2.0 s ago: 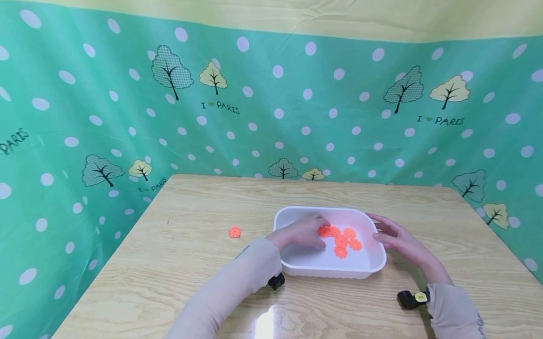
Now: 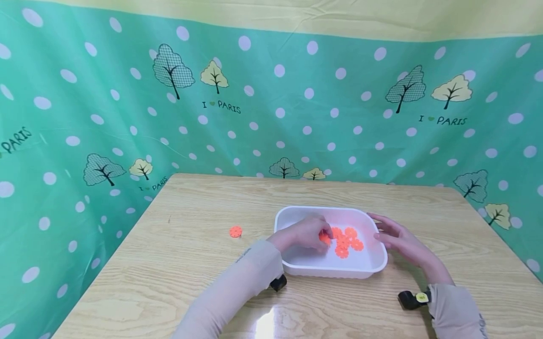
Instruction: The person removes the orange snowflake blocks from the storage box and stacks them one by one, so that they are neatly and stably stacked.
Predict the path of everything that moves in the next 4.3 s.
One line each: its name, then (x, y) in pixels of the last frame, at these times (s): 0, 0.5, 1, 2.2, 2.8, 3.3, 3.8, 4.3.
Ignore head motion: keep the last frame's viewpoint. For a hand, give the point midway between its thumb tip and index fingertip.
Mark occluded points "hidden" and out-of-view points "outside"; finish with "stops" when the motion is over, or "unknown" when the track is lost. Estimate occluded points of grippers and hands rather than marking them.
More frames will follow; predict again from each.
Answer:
orange snowflake block: (325, 239) (323, 239) (312, 234) (277, 220) (252, 224) (239, 226) (235, 229) (236, 231)
left hand: (326, 246) (325, 244) (315, 240) (278, 223) (252, 226) (239, 228) (236, 232) (238, 235)

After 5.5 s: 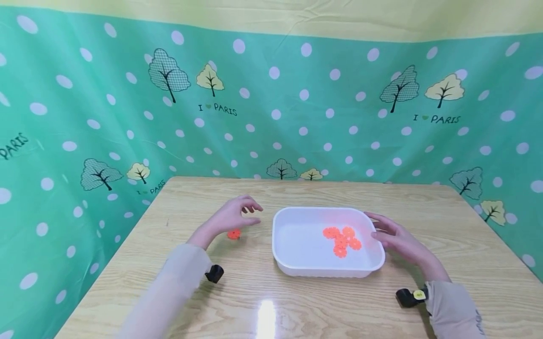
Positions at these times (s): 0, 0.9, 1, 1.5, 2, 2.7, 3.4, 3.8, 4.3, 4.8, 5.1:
left hand: (257, 217) (301, 222) (305, 225) (317, 233) (334, 241) (337, 252) (342, 251) (340, 253) (338, 253) (335, 253) (337, 248)

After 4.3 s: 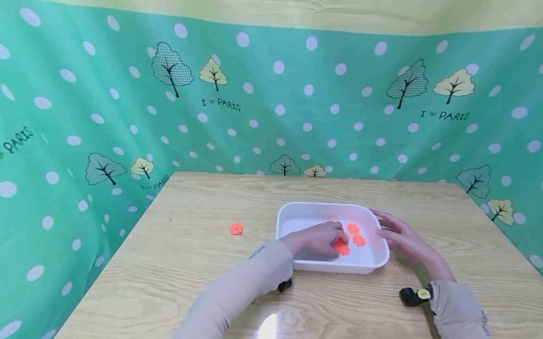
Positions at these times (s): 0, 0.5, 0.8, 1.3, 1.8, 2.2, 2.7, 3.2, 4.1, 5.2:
orange snowflake block: (339, 243) (337, 245) (340, 241) (334, 230) (317, 222) (303, 217) (281, 215) (259, 218) (237, 226) (237, 228)
left hand: (341, 252) (338, 251) (340, 246) (337, 235) (318, 226) (304, 221) (280, 218) (259, 220) (235, 229) (238, 225)

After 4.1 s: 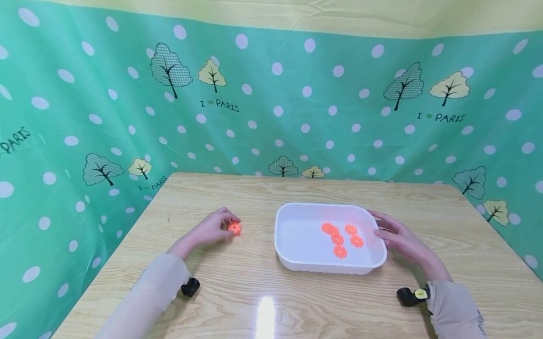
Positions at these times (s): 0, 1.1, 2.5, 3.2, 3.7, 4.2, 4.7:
left hand: (233, 230) (237, 226) (308, 225) (335, 243) (342, 251) (341, 255) (342, 258)

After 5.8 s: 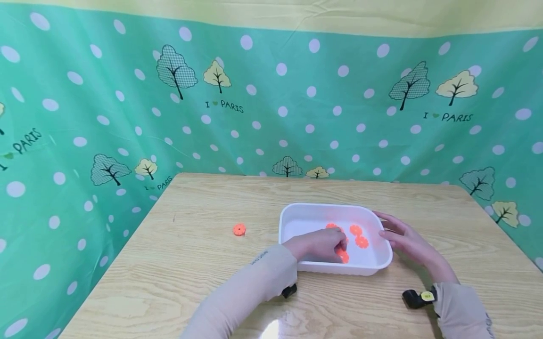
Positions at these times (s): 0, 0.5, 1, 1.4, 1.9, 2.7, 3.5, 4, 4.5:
orange snowflake block: (343, 256) (343, 255) (341, 254) (341, 251) (336, 240) (315, 228) (293, 217) (267, 213) (244, 220)
left hand: (341, 258) (346, 262) (343, 259) (341, 254) (337, 245) (315, 233) (292, 221) (265, 216) (242, 222)

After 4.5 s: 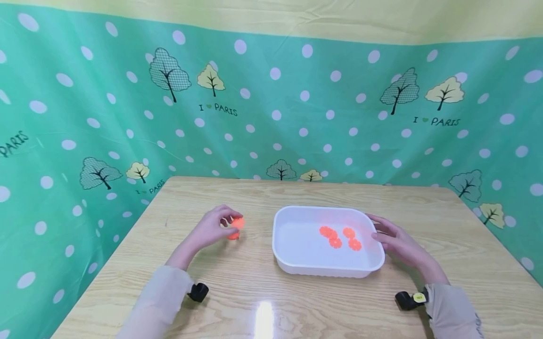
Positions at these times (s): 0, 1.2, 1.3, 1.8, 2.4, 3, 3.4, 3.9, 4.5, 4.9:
left hand: (236, 225) (232, 232) (231, 232) (232, 233) (236, 227) (261, 217) (280, 220) (303, 225) (329, 231) (335, 229)

